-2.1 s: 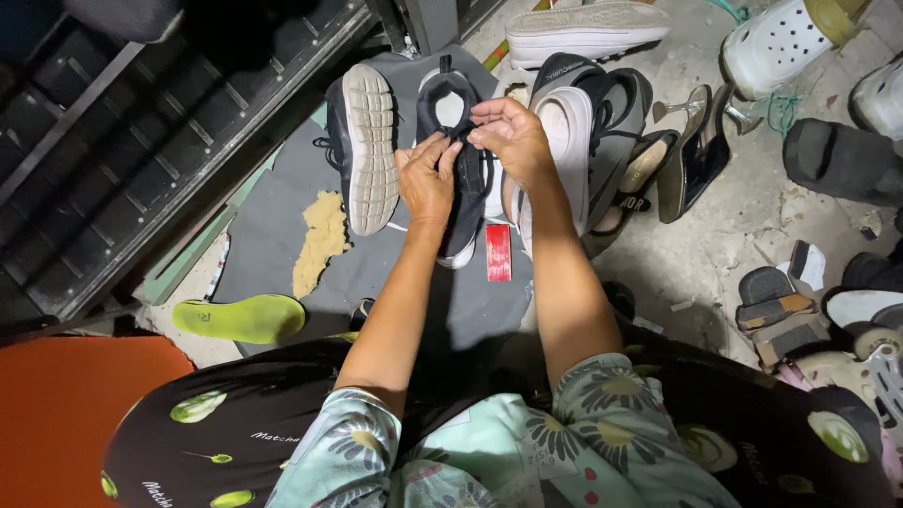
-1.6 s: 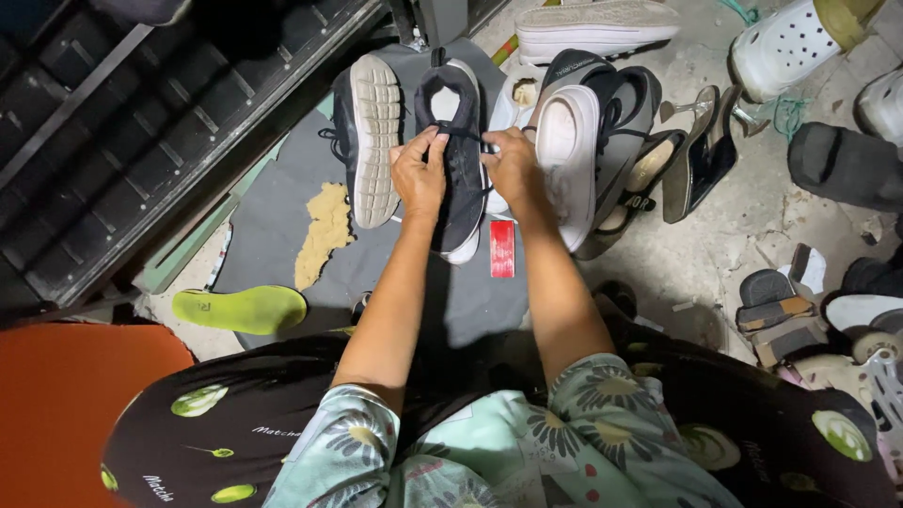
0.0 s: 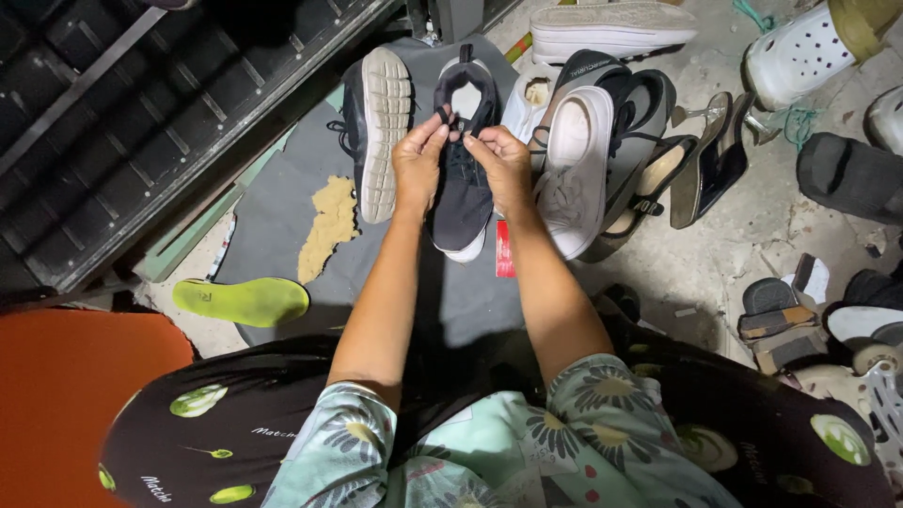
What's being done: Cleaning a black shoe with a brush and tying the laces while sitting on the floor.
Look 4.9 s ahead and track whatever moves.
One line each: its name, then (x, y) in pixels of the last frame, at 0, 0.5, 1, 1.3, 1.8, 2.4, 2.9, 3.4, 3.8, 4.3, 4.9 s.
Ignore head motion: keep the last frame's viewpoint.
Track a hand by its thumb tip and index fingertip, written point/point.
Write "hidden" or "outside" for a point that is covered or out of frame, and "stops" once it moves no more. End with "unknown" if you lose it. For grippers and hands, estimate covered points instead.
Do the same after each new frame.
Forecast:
black lace-up sneaker: (463, 155) (461, 154) (461, 154) (464, 154) (460, 155) (457, 155) (455, 155) (453, 154) (458, 154) (450, 147) (433, 174)
left hand: (443, 128)/(444, 109) (446, 116)/(446, 112) (458, 116)/(447, 99) (461, 114)/(454, 103) (438, 143)/(466, 102) (443, 136)/(444, 128) (436, 136)/(442, 115) (444, 143)/(441, 130) (415, 138)/(416, 135) (388, 135)/(391, 135) (366, 162)/(372, 160)
right hand: (467, 140)/(474, 137) (466, 143)/(466, 137) (466, 141)/(467, 139) (466, 140)/(467, 138) (459, 145)/(461, 141) (456, 143)/(459, 138) (453, 144)/(455, 138) (454, 143)/(455, 139) (487, 133)/(481, 127) (472, 128)/(481, 117) (465, 155)/(469, 134)

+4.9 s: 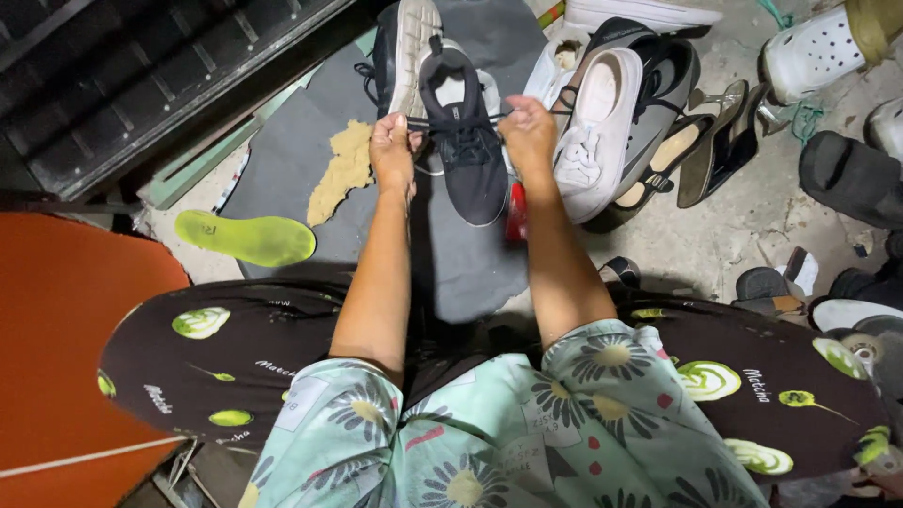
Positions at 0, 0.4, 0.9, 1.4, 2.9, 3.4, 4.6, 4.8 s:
black lace-up sneaker: (464, 137) (451, 139) (474, 111) (507, 121) stops
left hand: (399, 116)/(404, 116) (385, 132)/(392, 131) (430, 110)/(439, 109) (457, 94)/(462, 95) (480, 111)/(477, 109) (465, 103)/(461, 103) (491, 125)/(487, 116) (489, 124)/(485, 118)
right hand: (500, 121)/(506, 100) (473, 127)/(472, 120) (503, 120)/(506, 111) (551, 113)/(551, 103) (552, 112)/(552, 107) (582, 113)/(577, 113) (535, 145)/(535, 131) (544, 132)/(538, 134)

